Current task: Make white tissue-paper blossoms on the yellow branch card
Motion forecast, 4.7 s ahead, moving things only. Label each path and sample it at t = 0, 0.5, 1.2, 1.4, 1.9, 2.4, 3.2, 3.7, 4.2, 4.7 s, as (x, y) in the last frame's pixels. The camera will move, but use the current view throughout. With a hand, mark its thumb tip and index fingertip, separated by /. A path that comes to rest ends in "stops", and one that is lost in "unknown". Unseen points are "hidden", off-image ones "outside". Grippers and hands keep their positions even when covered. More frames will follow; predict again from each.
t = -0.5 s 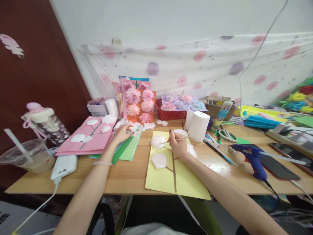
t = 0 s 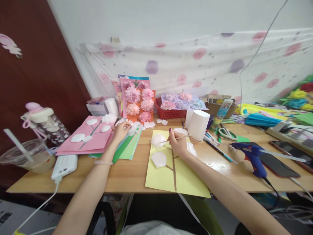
thin wooden stick: (174, 139) (175, 139) (174, 142) (173, 142) (171, 143) (165, 144) (173, 139) (195, 140) (191, 148) (192, 151)
small white tissue square: (129, 125) (130, 124) (158, 142) (159, 143) (159, 143) hidden hidden hidden hidden hidden
left hand: (129, 127)/(130, 126) (135, 123)/(135, 122) (157, 143)/(158, 143) (156, 144)/(156, 143) (155, 151)/(155, 133) (155, 150)/(156, 135) (155, 151)/(155, 134) (155, 151)/(155, 134) (156, 146)/(156, 133) (154, 136)/(154, 135)
right hand: (170, 130)/(169, 142) (171, 129)/(169, 142) (173, 130)/(170, 144) (170, 131)/(169, 144) (166, 134)/(167, 145) (152, 139)/(157, 147) (167, 130)/(167, 142) (178, 129)/(177, 140) (188, 148)/(181, 143) (182, 158)/(182, 144)

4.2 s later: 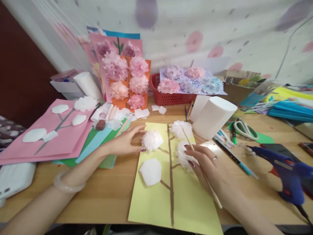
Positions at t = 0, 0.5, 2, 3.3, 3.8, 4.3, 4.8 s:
thin wooden stick: (200, 164) (197, 162) (213, 174) (218, 175) stops
yellow branch card: (171, 175) (171, 167) (155, 175) (147, 168) (145, 170) stops
blue hot glue gun: (286, 167) (286, 167) (286, 167) hidden (285, 162) (199, 142) (184, 138)
left hand: (146, 150)/(148, 128) (145, 134)/(146, 131) (132, 182)/(120, 152) (139, 137)/(135, 133) (159, 136)/(163, 131) (156, 132)/(159, 131) (156, 131)/(159, 130)
right hand: (194, 162)/(184, 153) (181, 169)/(184, 150) (204, 173)/(203, 169) unknown

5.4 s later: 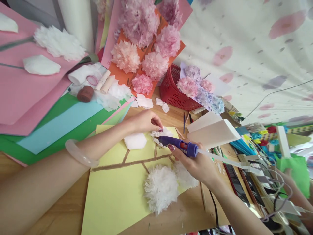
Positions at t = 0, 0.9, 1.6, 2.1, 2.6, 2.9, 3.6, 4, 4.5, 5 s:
blue hot glue gun: (181, 146) (184, 147) (193, 150) (193, 149) (194, 150) (193, 149) (186, 151) (184, 150) (180, 150) (184, 152)
right hand: (171, 147)/(179, 157) (174, 148)/(182, 160) (182, 150)/(185, 158) (181, 148)/(187, 159) (182, 149)/(185, 159) (182, 150)/(181, 158) (176, 151)/(182, 162) (173, 150)/(180, 161) (169, 150)/(179, 162) (171, 152)/(178, 162)

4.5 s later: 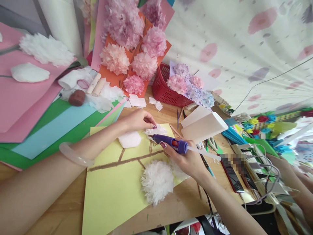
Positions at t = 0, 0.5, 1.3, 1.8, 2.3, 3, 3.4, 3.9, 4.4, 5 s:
blue hot glue gun: (172, 143) (175, 145) (172, 146) (178, 146) (183, 146) (190, 146) (190, 145) (190, 146) (187, 153) (180, 167)
left hand: (154, 127)/(155, 127) (154, 127)/(156, 127) (157, 121)/(156, 122) stops
right hand: (163, 145)/(173, 155) (164, 146)/(172, 155) (163, 147)/(176, 158) (167, 147)/(175, 156) (171, 146)/(182, 157) (174, 146)/(182, 157) (174, 145)/(182, 156) (172, 144)/(180, 155) (171, 151)/(182, 161) (169, 163)/(175, 167)

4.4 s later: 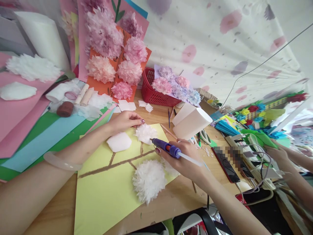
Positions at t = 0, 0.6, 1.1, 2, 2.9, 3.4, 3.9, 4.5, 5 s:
thin wooden stick: (191, 175) (191, 175) (191, 175) (191, 175) (193, 161) (215, 163) (299, 170) (190, 133) (186, 139)
blue hot glue gun: (167, 148) (159, 160) (206, 141) hidden (241, 174) stops
small white tissue square: hidden hidden hidden hidden hidden hidden (101, 102) (98, 97) (148, 132)
left hand: (145, 122)/(144, 123) (145, 123)/(144, 124) (146, 124)/(144, 124) (147, 124)/(143, 123) (101, 99)/(103, 97) (85, 96)/(93, 94) (97, 108)/(99, 107) (105, 103)/(103, 100) (146, 132)/(147, 122)
right hand: (160, 149)/(172, 157) (159, 161)/(165, 164) (197, 139)/(191, 146) unknown

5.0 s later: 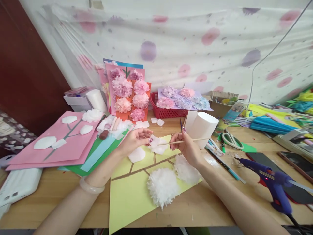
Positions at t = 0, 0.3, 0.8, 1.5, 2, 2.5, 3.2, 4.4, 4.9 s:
small white tissue square: (155, 142) (155, 141) (157, 141) (159, 143) (160, 144) stops
left hand: (152, 142)/(153, 134) (155, 143)/(156, 136) (155, 142)/(156, 134) (157, 147)/(157, 136) (158, 148)/(159, 138) (158, 148)/(159, 137) (161, 149)/(161, 139) (163, 149)/(162, 141) (163, 153)/(162, 141)
right hand: (185, 128)/(172, 143) (185, 127)/(173, 142) (184, 127)/(172, 141) (186, 128)/(179, 143) (186, 128)/(180, 144) (188, 128)/(184, 142) (185, 130)/(180, 144) stops

